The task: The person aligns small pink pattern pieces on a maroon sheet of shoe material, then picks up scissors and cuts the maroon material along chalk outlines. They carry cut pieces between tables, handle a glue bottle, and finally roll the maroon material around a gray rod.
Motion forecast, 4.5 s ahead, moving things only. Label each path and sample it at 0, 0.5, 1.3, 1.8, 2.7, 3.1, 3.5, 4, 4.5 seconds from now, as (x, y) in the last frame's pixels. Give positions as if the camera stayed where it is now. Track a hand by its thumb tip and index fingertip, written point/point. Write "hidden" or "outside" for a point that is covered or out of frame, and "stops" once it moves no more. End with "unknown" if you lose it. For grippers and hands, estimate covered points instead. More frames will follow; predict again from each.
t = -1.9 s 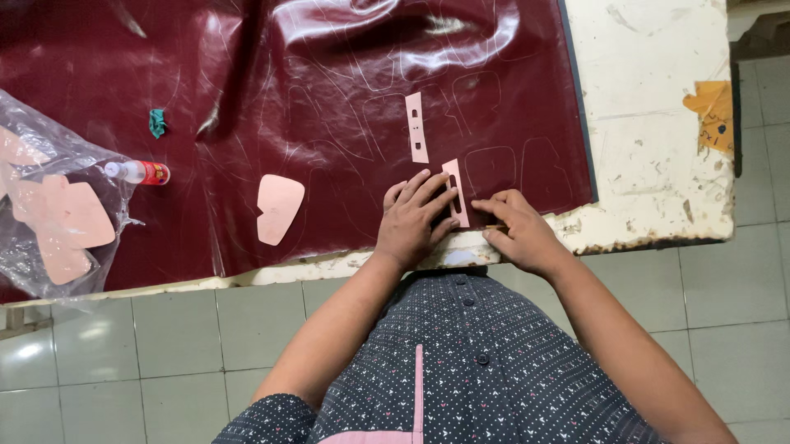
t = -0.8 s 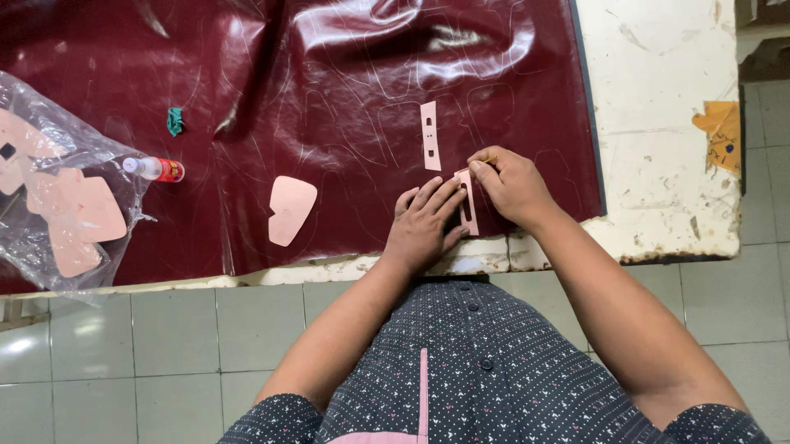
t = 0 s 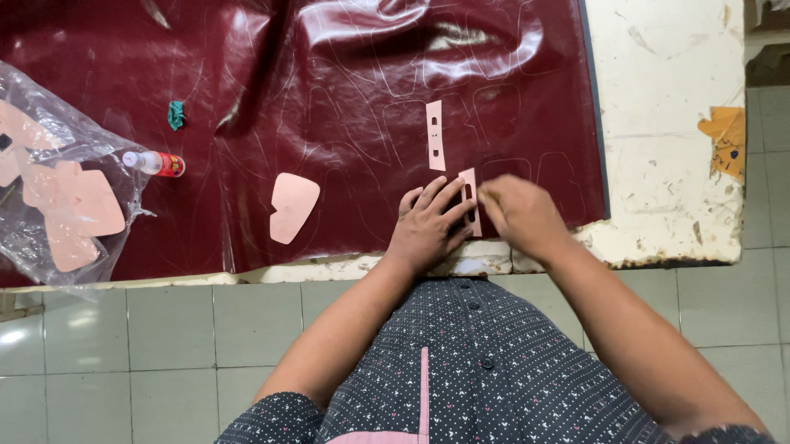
thin marking pen: (483, 191) (487, 240) (478, 239) (477, 218) (476, 177) (482, 188) (484, 221) (477, 181) hidden
left hand: (470, 230)/(471, 201) (468, 231)/(466, 205) (457, 235)/(466, 206) (469, 230)/(462, 192) (469, 233)/(464, 205) (469, 234)/(459, 210) (469, 233)/(459, 208) (470, 234)/(459, 211) (447, 212)/(441, 174)
right hand: (483, 197)/(483, 191) (495, 245)/(496, 240) (479, 246)/(479, 238) (475, 222)/(476, 215) (472, 177)/(470, 173) (485, 189)/(483, 186) (484, 225)/(481, 220) (474, 183)/(477, 180) (485, 232)/(473, 207)

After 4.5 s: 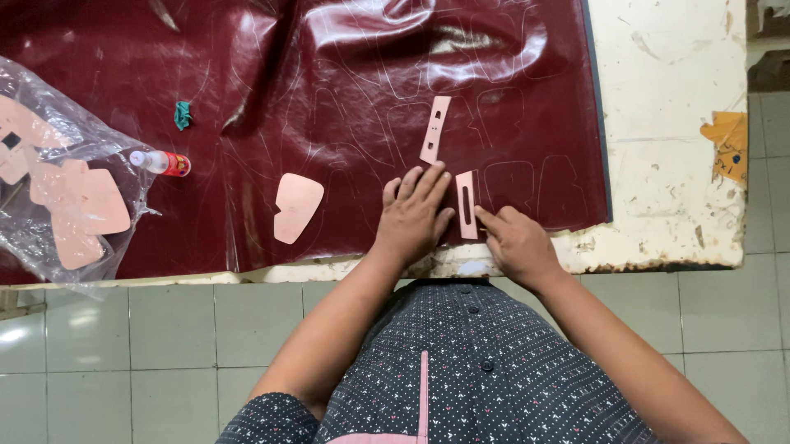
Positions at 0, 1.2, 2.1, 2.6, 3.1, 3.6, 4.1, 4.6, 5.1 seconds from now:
pink pattern strip with long slot: (467, 205) (451, 206) stops
thin marking pen: hidden hidden hidden hidden hidden hidden (474, 181) (450, 189) (455, 166)
left hand: (450, 214)/(444, 176) (450, 233)/(446, 199) stops
right hand: (488, 234)/(476, 209) (480, 233)/(470, 214) (471, 246)/(459, 216) (481, 237)/(468, 210) (471, 245)/(459, 218) (469, 248)/(457, 218) (476, 189)/(476, 185) (447, 195)/(450, 191) (450, 172)/(452, 166)

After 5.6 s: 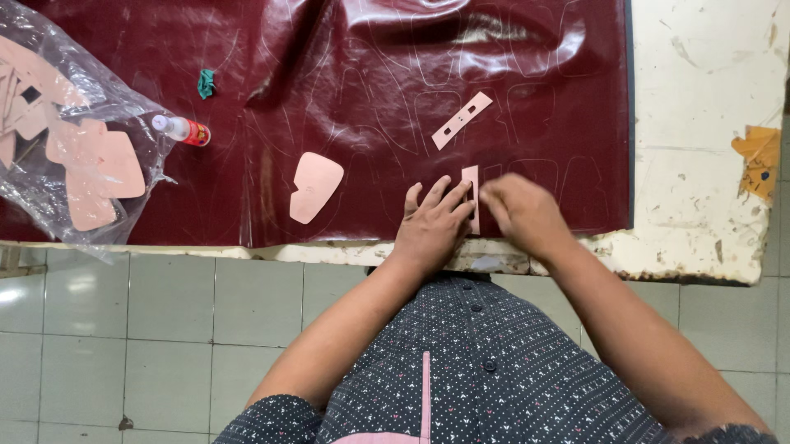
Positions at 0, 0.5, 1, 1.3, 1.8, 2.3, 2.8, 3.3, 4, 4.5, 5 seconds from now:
pink pattern strip with long slot: (473, 200) (471, 200) (471, 199) (471, 200) (470, 200) (471, 200) (471, 199) (549, 169) (555, 174) stops
pink pattern strip with two holes: (462, 120) (462, 120) (462, 120) (462, 120) (462, 120) (462, 120) (462, 120) (459, 133) (451, 198) stops
thin marking pen: (481, 199) (486, 238) (477, 232) (476, 195) (480, 204) (481, 178) (477, 197) hidden hidden hidden hidden
left hand: (469, 224)/(470, 205) (465, 226)/(463, 212) (464, 237)/(462, 214) (464, 226)/(467, 183) (463, 228)/(462, 181) (464, 227)/(463, 179) (453, 219)/(461, 182) (442, 186)/(444, 153) (440, 224)/(445, 191) (437, 222)/(443, 198) (434, 224)/(440, 191)
right hand: (484, 195)/(486, 193) (490, 245)/(491, 239) (478, 239)/(476, 232) (477, 200)/(475, 191) (480, 211)/(478, 205) (478, 182)/(480, 176) (482, 207)/(475, 195) (536, 202)/(536, 180) (459, 239)/(458, 204) (462, 242)/(456, 211) (462, 243)/(458, 212)

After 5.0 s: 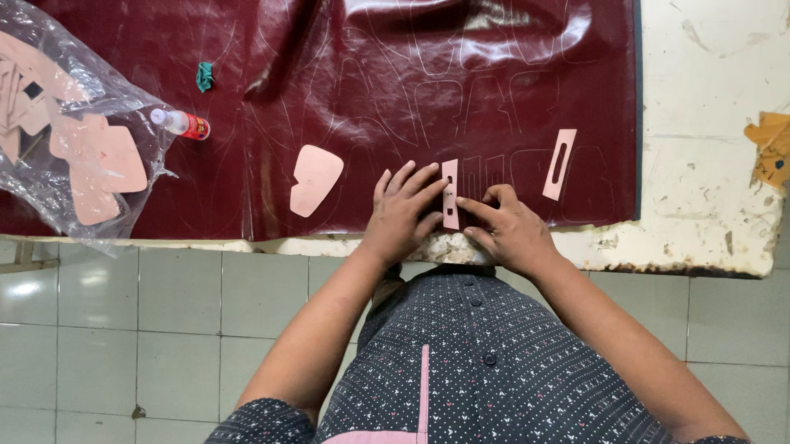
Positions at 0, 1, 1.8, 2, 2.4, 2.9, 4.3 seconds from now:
left hand: (436, 216)/(442, 183) (444, 218)/(446, 186) (446, 222)/(446, 187) (446, 222)/(446, 186) (445, 222)/(445, 186) (444, 222)/(446, 186) (457, 223)/(449, 194)
right hand: (465, 235)/(461, 204) (464, 238)/(460, 206) (469, 236)/(461, 206) (468, 236)/(461, 207) (468, 237)/(459, 207) (468, 237)/(458, 206) (443, 187)/(450, 189)

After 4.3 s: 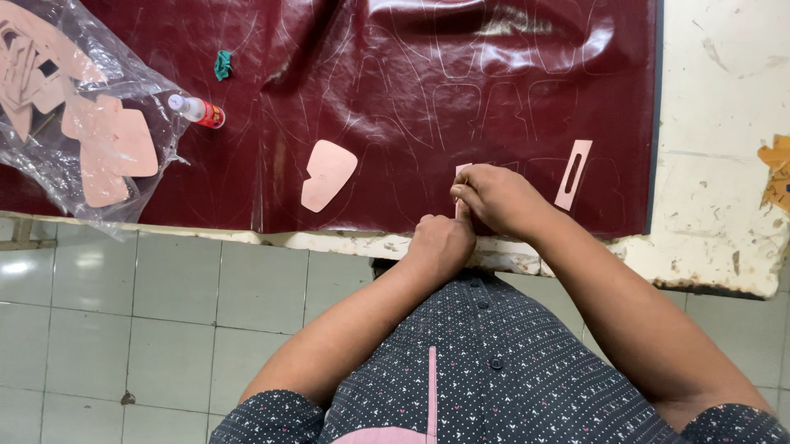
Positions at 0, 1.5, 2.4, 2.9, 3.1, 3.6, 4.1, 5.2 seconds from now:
thin marking pen: (458, 183) (480, 234) (473, 233) (472, 193) (479, 211) (474, 214) (480, 187) (476, 195)
left hand: (464, 227)/(458, 198) (455, 222)/(460, 198) (447, 237)/(456, 207) (460, 227)/(461, 178) (460, 226)/(460, 176) (460, 226)/(460, 177) (460, 226)/(459, 201) (460, 225)/(454, 206)
right hand: (454, 190)/(461, 193) (486, 241)/(488, 236) (470, 241)/(470, 235) (472, 199)/(475, 193) (479, 212)/(480, 209) (471, 217)/(476, 217) (481, 188)/(482, 183) (481, 196)/(483, 192)

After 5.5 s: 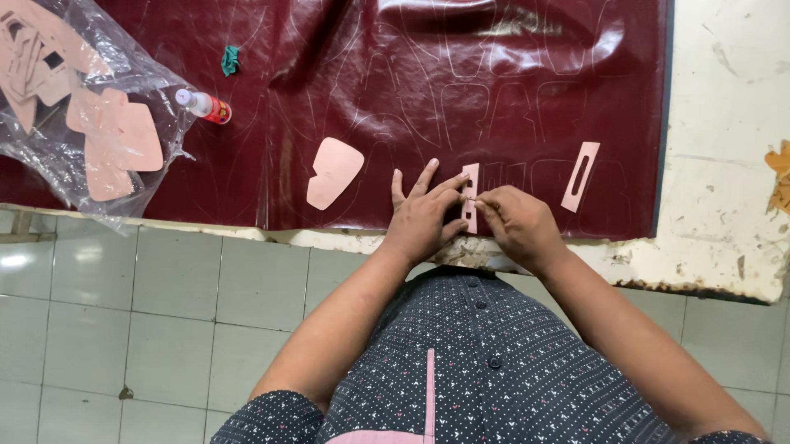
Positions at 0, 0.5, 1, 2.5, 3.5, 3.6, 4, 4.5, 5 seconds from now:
pink pattern strip with two holes: (470, 197) (443, 197) (447, 196) (447, 198) (448, 198) (448, 197) (449, 195) (451, 197) (454, 200)
thin marking pen: (478, 200) hidden hidden hidden hidden hidden (488, 171) (447, 184) (454, 156)
left hand: (464, 225)/(460, 201) (440, 220)/(447, 196) (444, 218)/(444, 187) (442, 221)/(445, 188) (443, 221)/(446, 191) (444, 221)/(446, 192) (440, 224)/(446, 193) (453, 230)/(451, 222) (444, 218)/(446, 188)
right hand: (477, 205)/(480, 200) (484, 228)/(477, 208) (468, 244)/(458, 213) (462, 250)/(456, 212) (464, 250)/(456, 212) (466, 249)/(457, 212) (488, 179)/(492, 179) (443, 193)/(447, 194) (451, 163)/(452, 157)

